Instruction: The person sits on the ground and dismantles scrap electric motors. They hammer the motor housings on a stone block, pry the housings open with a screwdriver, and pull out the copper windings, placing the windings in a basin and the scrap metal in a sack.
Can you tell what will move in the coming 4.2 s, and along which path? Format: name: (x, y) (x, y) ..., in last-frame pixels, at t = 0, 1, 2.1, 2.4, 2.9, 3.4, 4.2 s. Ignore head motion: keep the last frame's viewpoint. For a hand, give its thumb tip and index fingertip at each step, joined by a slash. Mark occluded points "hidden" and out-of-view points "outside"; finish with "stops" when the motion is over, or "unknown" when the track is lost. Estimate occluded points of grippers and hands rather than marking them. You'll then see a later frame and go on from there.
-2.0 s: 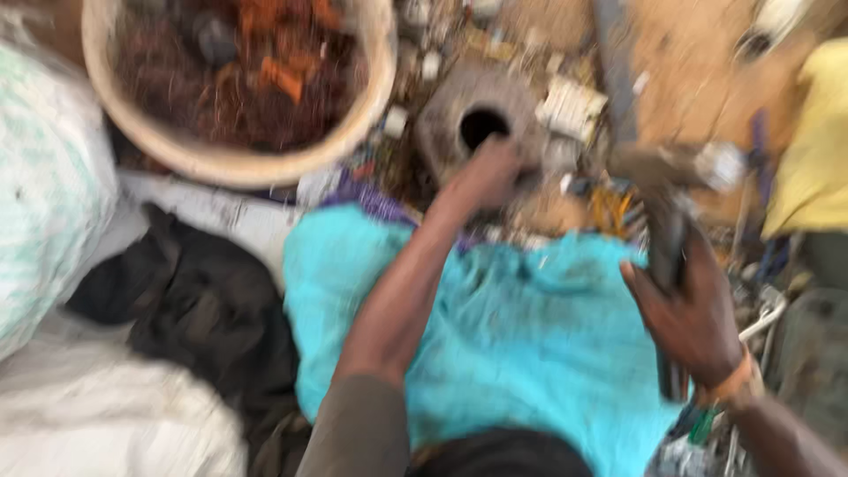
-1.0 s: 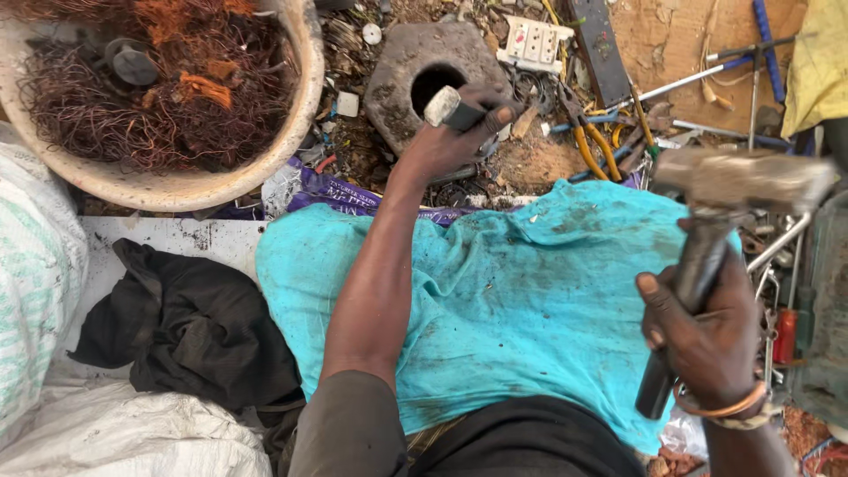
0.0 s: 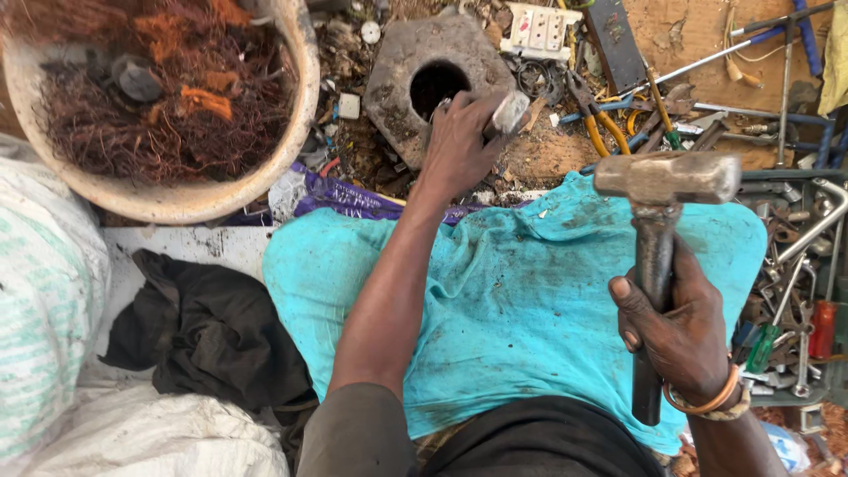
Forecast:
metal-handled hammer: (653, 252) (639, 279) (637, 294) (631, 289) (626, 294) (608, 293) (553, 274)
flat steel chisel: (504, 119) (446, 143) (494, 97) (478, 115) (489, 98) (466, 99) (504, 110)
left hand: (513, 133)/(510, 89) (480, 151)/(481, 130) (501, 125)/(497, 108) (496, 135)/(483, 125) (517, 108)/(495, 129) (498, 99)/(485, 110) (523, 134)/(523, 131)
right hand: (615, 285)/(637, 232) (609, 310)/(628, 260) (612, 322)/(632, 270) (608, 323)/(623, 271) (602, 323)/(617, 271) (585, 318)/(605, 268) (553, 277)/(532, 247)

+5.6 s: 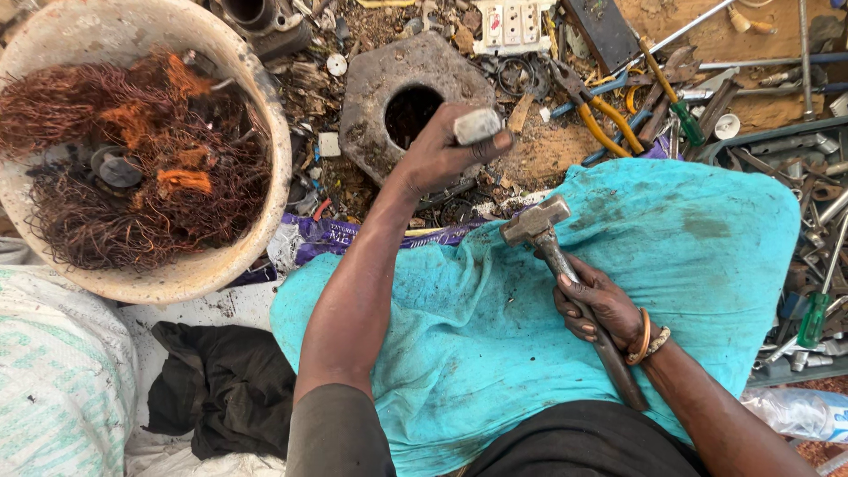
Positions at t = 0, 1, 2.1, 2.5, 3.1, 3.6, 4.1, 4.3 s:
metal-handled hammer: (564, 276) (564, 274) (563, 261) stops
flat steel chisel: (477, 131) (469, 122) (524, 225) (542, 166) (541, 142) (540, 146) (561, 148) (541, 140)
small motor part with copper windings: hidden hidden (434, 177) (436, 164) (437, 150) (438, 152) hidden hidden
left hand: (510, 140)/(492, 152) (499, 127)/(489, 143) (537, 248)/(548, 209) (463, 182)/(452, 122) (461, 174)/(438, 119) (449, 179)/(442, 116) (462, 185)/(447, 95) (460, 181)/(449, 96)
right hand: (562, 278)/(539, 252) (562, 277)/(539, 251) (540, 249)/(524, 221) (568, 173)/(578, 144) (572, 138)/(574, 115) (594, 110)/(566, 120) (566, 145)/(614, 91) (540, 139)/(572, 93)

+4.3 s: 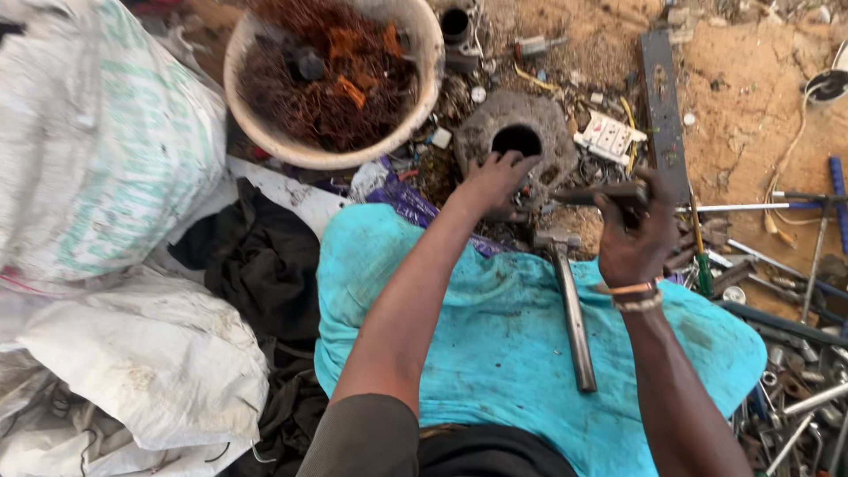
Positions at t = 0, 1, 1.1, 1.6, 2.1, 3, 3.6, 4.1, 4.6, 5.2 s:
metal-handled hammer: (571, 302) (571, 302) (571, 302) (571, 302) (571, 302) (590, 291) (762, 274) (753, 270) (722, 276) (635, 216)
flat steel chisel: (599, 196) (547, 202) (551, 200) (563, 182) (566, 185) (550, 173) (569, 177) (564, 176) (560, 178) (552, 177)
left hand: (513, 220)/(541, 156) (513, 196)/(535, 168) (513, 197)/(535, 169) (520, 218)/(537, 170) (557, 206)/(564, 178) (554, 196)/(554, 169) (556, 199)/(560, 177) (554, 203)/(558, 179) (553, 208)/(559, 180) (551, 210)/(558, 179)
right hand: (598, 198)/(637, 170) (563, 212)/(565, 198) (566, 209)/(570, 198) (569, 188)/(578, 169) (560, 192)/(574, 170) (573, 272)/(568, 273) (723, 262)/(733, 258) (740, 261)/(745, 248) (680, 273)/(685, 255) (640, 255)/(643, 237)

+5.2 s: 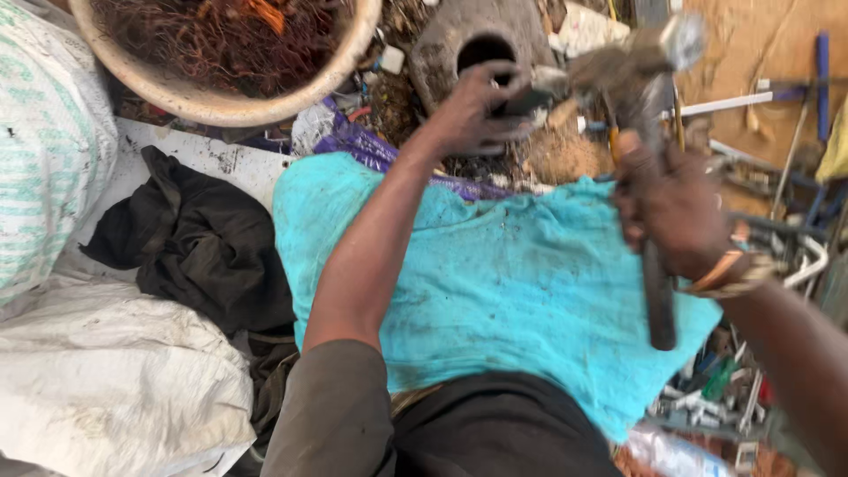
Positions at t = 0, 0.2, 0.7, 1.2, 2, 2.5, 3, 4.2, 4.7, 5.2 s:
metal-handled hammer: (649, 152) (791, 259) (810, 253) (795, 209) (672, 159) (567, 217) (562, 222) (560, 215) stops
flat steel chisel: (530, 97) (533, 94) (530, 95) (529, 98) (526, 97) (520, 108) (512, 188) stops
small motor part with copper windings: hidden hidden hidden hidden hidden (478, 101) (478, 101) (394, 77) (337, 40) (308, 24)
yellow-handled pliers: (622, 137) (622, 137) (622, 137) (622, 137) (622, 137) (622, 137) (622, 137) (612, 125) (501, 143) (410, 65)
left hand: (531, 137)/(535, 97) (527, 134)/(535, 104) (524, 132)/(527, 101) (526, 139)/(529, 112) (526, 131)/(529, 102) (532, 144)/(505, 149) (510, 142)/(511, 125) (417, 87)/(390, 56) (326, 38)/(314, 24) (313, 23)/(301, 10)
right hand: (642, 188)/(642, 164) (800, 193)/(788, 153) (823, 201)/(805, 149) (791, 169)/(758, 148) (667, 154)/(649, 190) (545, 197)/(550, 191) (589, 173)/(593, 163) (593, 147)/(631, 124) (497, 141)/(491, 131) (421, 87)/(411, 41)

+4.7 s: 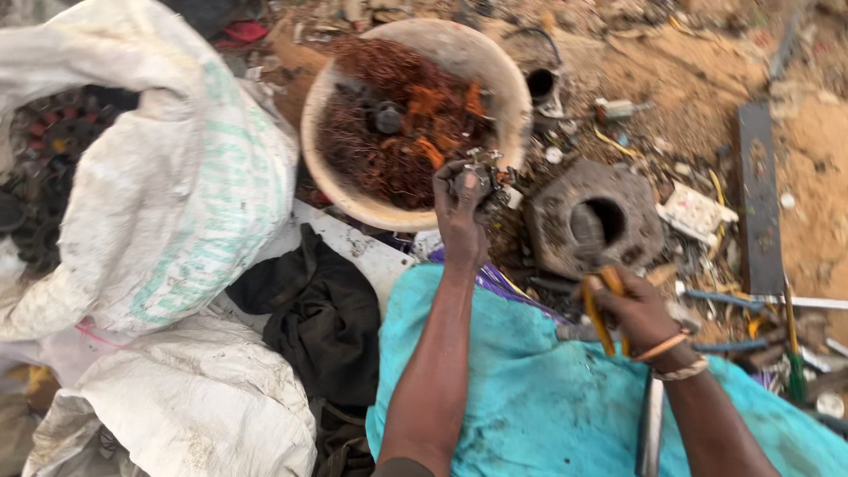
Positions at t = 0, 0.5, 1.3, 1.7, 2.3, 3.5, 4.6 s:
small motor part with copper windings: (480, 183) (464, 170) (433, 170) (423, 173) (434, 170) (436, 172) (430, 176)
yellow-handled pliers: (599, 289) (523, 210) (484, 186) (473, 188) (467, 170) (594, 226) (394, 215)
left hand: (472, 179)/(463, 166) (468, 170)/(460, 158) (435, 165)/(433, 158) (414, 168)/(418, 162) (418, 169)/(422, 165) (419, 169)/(422, 164) (404, 169)/(434, 165)
right hand: (594, 285)/(588, 273) (536, 228)/(536, 191) (515, 206)/(515, 173) (519, 208)/(510, 177) (528, 185)/(506, 149) (622, 246)/(630, 245) (448, 184)/(446, 165)

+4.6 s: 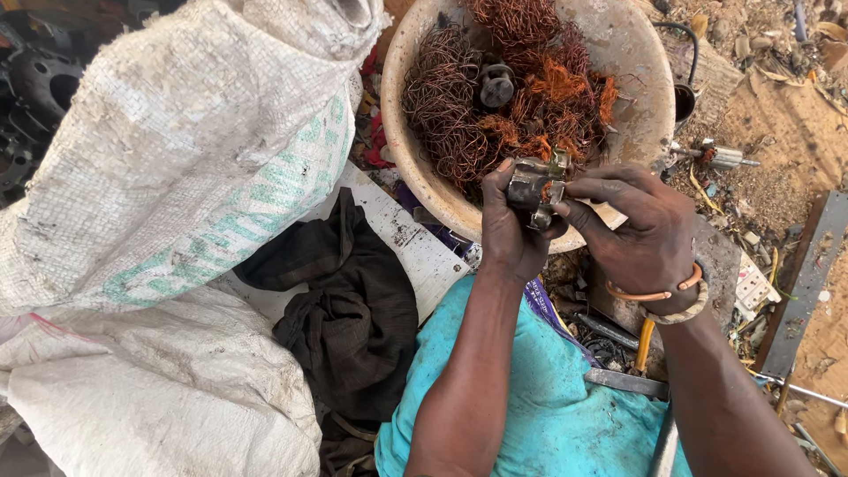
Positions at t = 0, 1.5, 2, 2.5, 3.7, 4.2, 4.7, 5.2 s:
small motor part with copper windings: (537, 187) (547, 184) (543, 184) (556, 192) (546, 185) (536, 179) (535, 176) (538, 182)
left hand: (498, 162)/(538, 169) (546, 182)/(533, 170) (544, 181)/(529, 171) (572, 198)/(549, 181) (515, 172)/(521, 170) (546, 181)/(526, 170) (505, 167)/(511, 168) (543, 177)/(529, 168)
right hand: (563, 208)/(574, 186) (573, 199)/(590, 146) (578, 196)/(592, 162) (602, 194)/(595, 181) (576, 204)/(579, 186) (583, 209)/(582, 197) (624, 145)/(620, 132) (570, 189)/(584, 155)

